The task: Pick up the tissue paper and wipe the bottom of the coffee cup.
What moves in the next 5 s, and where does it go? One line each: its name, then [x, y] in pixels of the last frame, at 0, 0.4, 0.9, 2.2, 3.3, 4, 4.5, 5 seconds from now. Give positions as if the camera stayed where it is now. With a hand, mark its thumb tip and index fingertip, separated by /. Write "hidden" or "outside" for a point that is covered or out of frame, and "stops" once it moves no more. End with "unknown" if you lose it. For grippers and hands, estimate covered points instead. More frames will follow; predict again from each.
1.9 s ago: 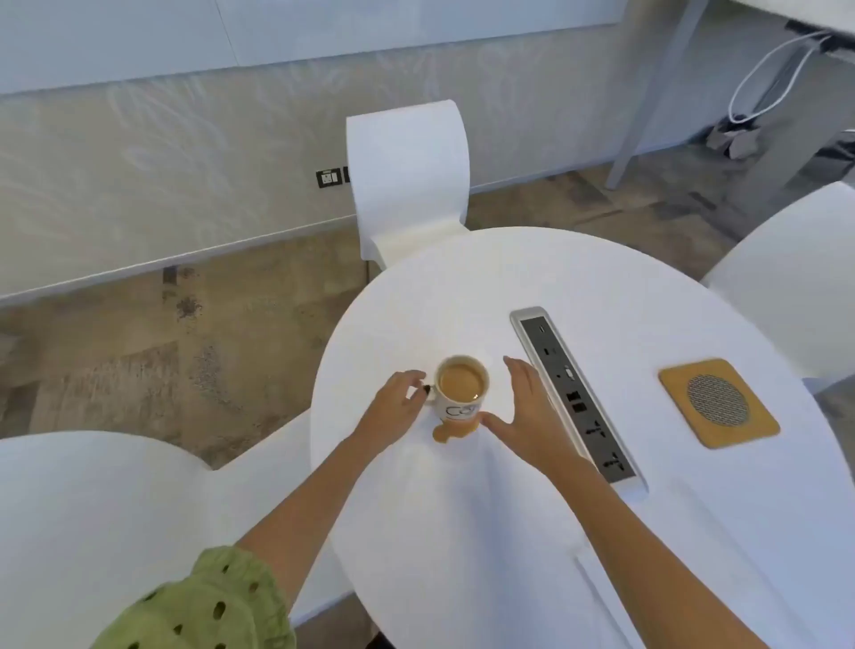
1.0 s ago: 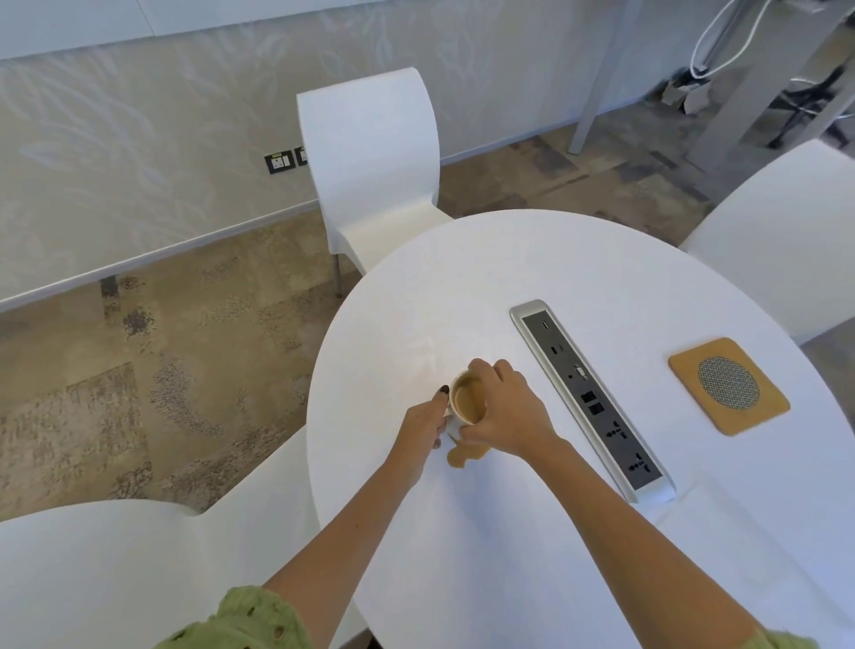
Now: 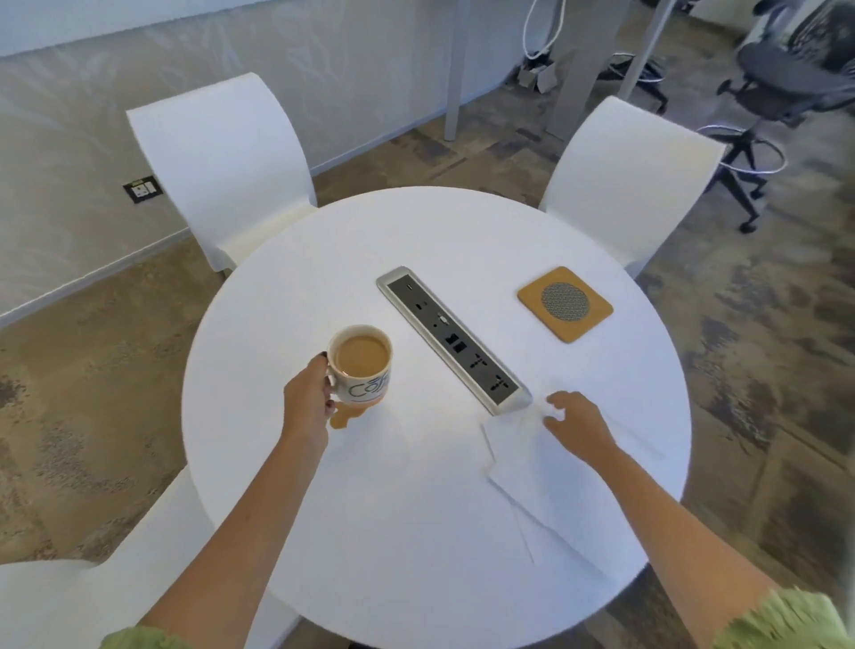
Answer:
white coffee mug with lettering: [359, 365] [364, 366] [364, 374] [346, 356] [316, 304] [316, 299] [318, 287] [331, 288]
white tissue paper: [568, 484] [566, 479] [558, 456] [514, 425] [321, 357] [295, 367] [347, 367] [376, 343]
left hand: [330, 364]/[334, 367] [332, 367]/[332, 373] [333, 375]/[334, 379] [309, 356]/[311, 364] [280, 298]/[273, 309] [278, 285]/[267, 301] [281, 281]/[274, 293] [291, 279]/[286, 296]
right hand: [548, 424]/[551, 406] [581, 419]/[590, 395] [578, 417]/[576, 425] [547, 406]/[523, 410] [365, 346]/[352, 331] [354, 378]/[334, 353] [391, 372]/[361, 351] [402, 344]/[396, 335]

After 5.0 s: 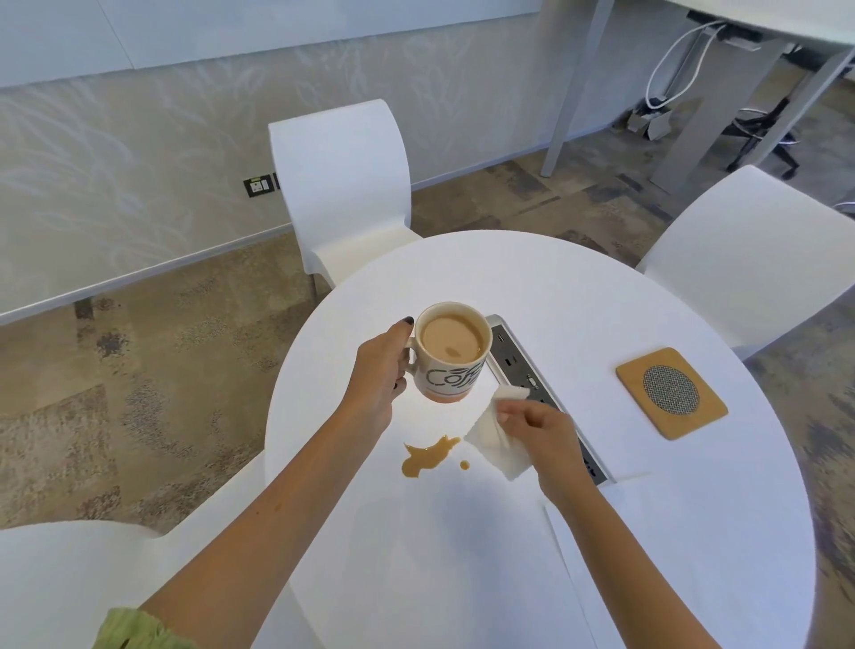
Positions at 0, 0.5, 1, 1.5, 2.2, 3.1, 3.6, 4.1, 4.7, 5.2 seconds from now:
white coffee mug with lettering: [449, 351] [460, 341] [471, 331] [476, 333] [483, 335] [493, 331] stops
white tissue paper: [498, 434] [489, 409] [454, 413] [501, 418] [517, 370] [462, 377] [472, 397] [492, 410] [522, 406] [543, 394]
left hand: [408, 331]/[401, 348] [419, 325]/[409, 340] [429, 319]/[418, 343] [430, 316]/[429, 338] [434, 313]/[436, 334] [447, 312]/[438, 323] [444, 312]/[439, 320] [444, 315]/[442, 325] [452, 318]/[448, 326] [446, 324]/[443, 337]
right hand: [502, 416]/[498, 405] [492, 409]/[497, 391] [463, 411]/[460, 397] [502, 418]/[497, 406] [515, 366]/[515, 346] [478, 351]/[468, 330] [473, 384]/[454, 359] [488, 400]/[470, 374] [521, 408]/[497, 387] [540, 397]/[514, 376]

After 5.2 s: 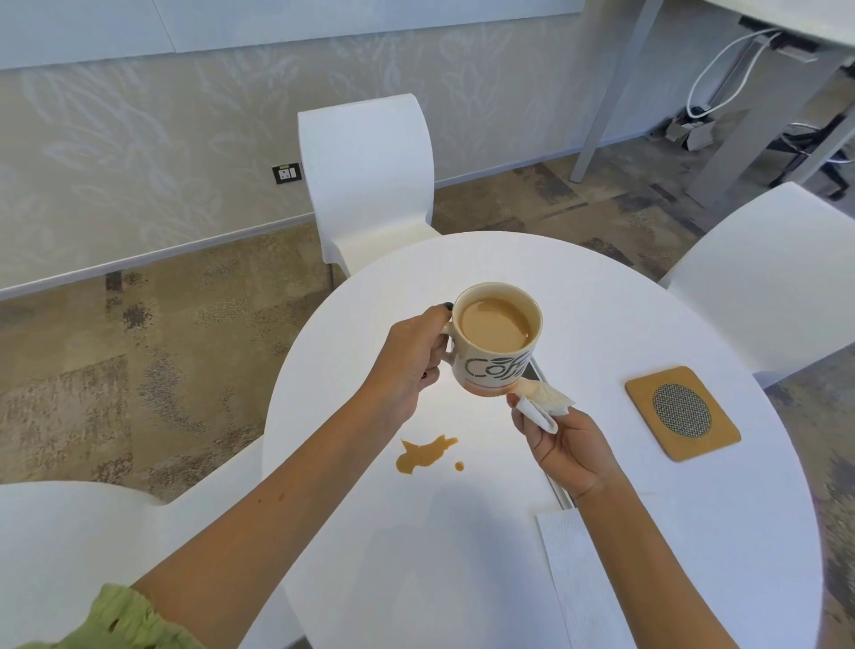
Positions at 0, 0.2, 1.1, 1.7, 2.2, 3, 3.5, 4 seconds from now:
white coffee mug with lettering: [493, 337] [489, 340] [458, 343] [465, 338] [474, 343] [490, 352] [474, 347] [471, 341]
white tissue paper: [541, 403] [544, 393] [517, 400] [495, 388] [494, 403] [455, 400] [480, 397] [503, 394]
left hand: [447, 323]/[442, 336] [443, 323]/[434, 335] [413, 326]/[409, 339] [418, 320]/[405, 335] [423, 319]/[410, 340] [441, 329]/[421, 344] [426, 326]/[412, 339] [424, 320]/[410, 335]
right hand: [537, 406]/[514, 382] [539, 397]/[519, 372] [524, 392]/[510, 391] [496, 389]/[494, 376] [490, 398]/[486, 375] [449, 383]/[453, 354] [484, 376]/[475, 347] [502, 397]/[499, 373]

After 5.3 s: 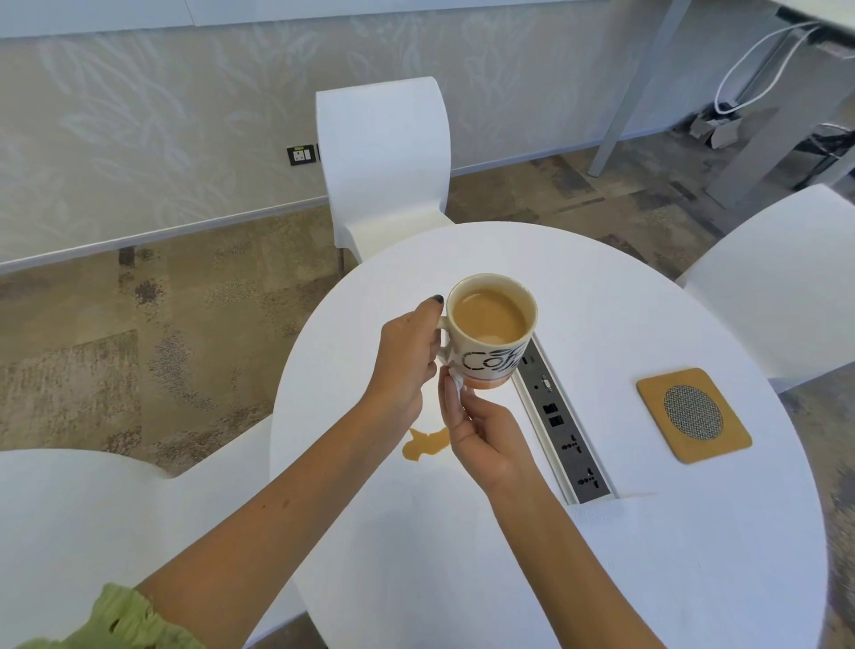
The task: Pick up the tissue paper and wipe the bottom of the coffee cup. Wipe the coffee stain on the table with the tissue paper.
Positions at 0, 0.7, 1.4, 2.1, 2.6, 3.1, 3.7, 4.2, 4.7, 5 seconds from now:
white coffee mug with lettering: [489, 329] [495, 339] [499, 338] [468, 332] [456, 335] [454, 341] stops
white tissue paper: [457, 383] [527, 390] [529, 367] [531, 347] [500, 334] [495, 337] [497, 369] [481, 424] [451, 447] [454, 430]
left hand: [439, 311]/[420, 329] [446, 325]/[435, 336] [453, 318]/[438, 329] [431, 314]/[412, 336] [423, 330]/[428, 344] [423, 340]/[424, 341] [405, 322]/[416, 334] [351, 433]/[351, 410] [347, 466]/[344, 436] [346, 466]/[345, 436]
right hand: [456, 387]/[440, 371] [530, 390]/[517, 364] [463, 368]/[458, 344] [532, 361]/[526, 344] [501, 343]/[495, 329] [498, 345]/[491, 332] [502, 376]/[494, 363] [491, 452]/[473, 426] [466, 478]/[447, 453] [473, 446]/[455, 429]

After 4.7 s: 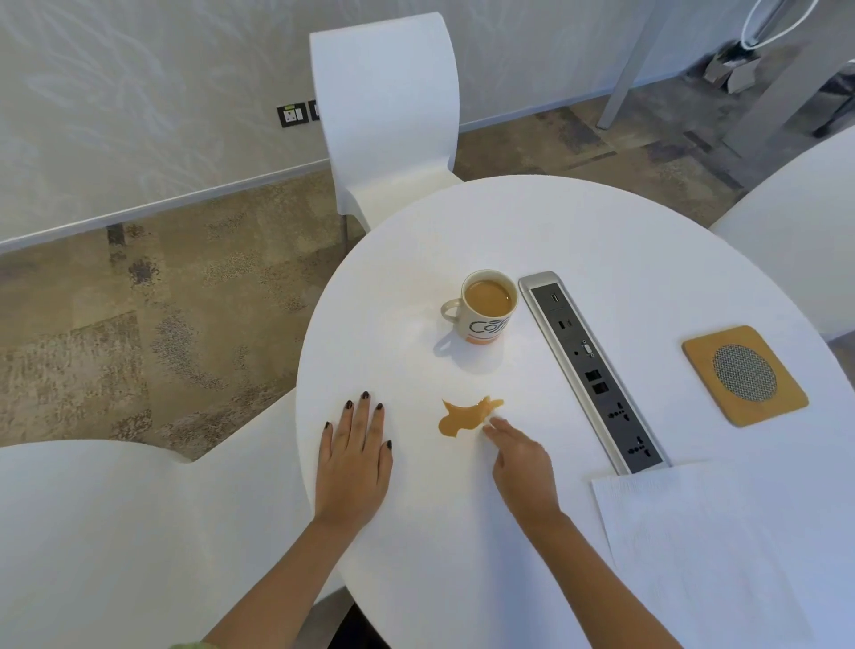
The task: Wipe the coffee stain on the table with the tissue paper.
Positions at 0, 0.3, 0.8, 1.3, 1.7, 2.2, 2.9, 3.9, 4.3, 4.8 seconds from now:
white tissue paper: [492, 420] [495, 403] [463, 412] [453, 420] [449, 421] [452, 420] [448, 438] [451, 428] [454, 428] [449, 436]
right hand: [511, 453]/[488, 427] [518, 419]/[496, 401] [481, 426]/[456, 415] [472, 423]/[456, 410] [480, 459]/[465, 446] [497, 442]/[470, 425] [488, 436]/[450, 432] [474, 453]/[468, 453] [473, 438]/[473, 442] [475, 449]/[472, 443]

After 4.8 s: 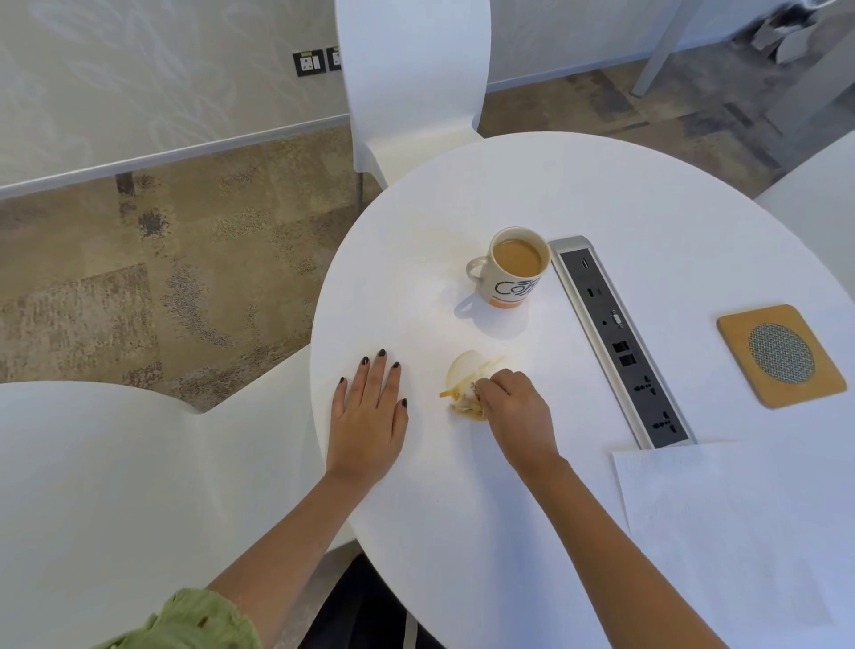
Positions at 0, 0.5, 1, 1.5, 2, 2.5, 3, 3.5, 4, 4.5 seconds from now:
white tissue paper: [468, 399] [474, 402] [469, 399] [469, 389] [474, 372] [456, 382] [449, 374] [494, 383] [511, 370] [543, 359]
left hand: [395, 404]/[391, 371] [395, 403]/[391, 370] [395, 404]/[391, 371] [396, 402]/[391, 370] [396, 403]/[390, 369] [395, 403]/[390, 370] [394, 403]/[390, 369] [394, 403]/[391, 371] [387, 396]/[389, 368] [515, 406]/[522, 401]
right hand: [494, 414]/[492, 407] [519, 398]/[473, 376] [488, 408]/[474, 387] [497, 400]/[485, 393] [491, 380]/[490, 371] [453, 415]/[451, 407] [457, 402]/[450, 392] [513, 413]/[511, 402] [526, 387]/[552, 379] [557, 385]/[585, 381]

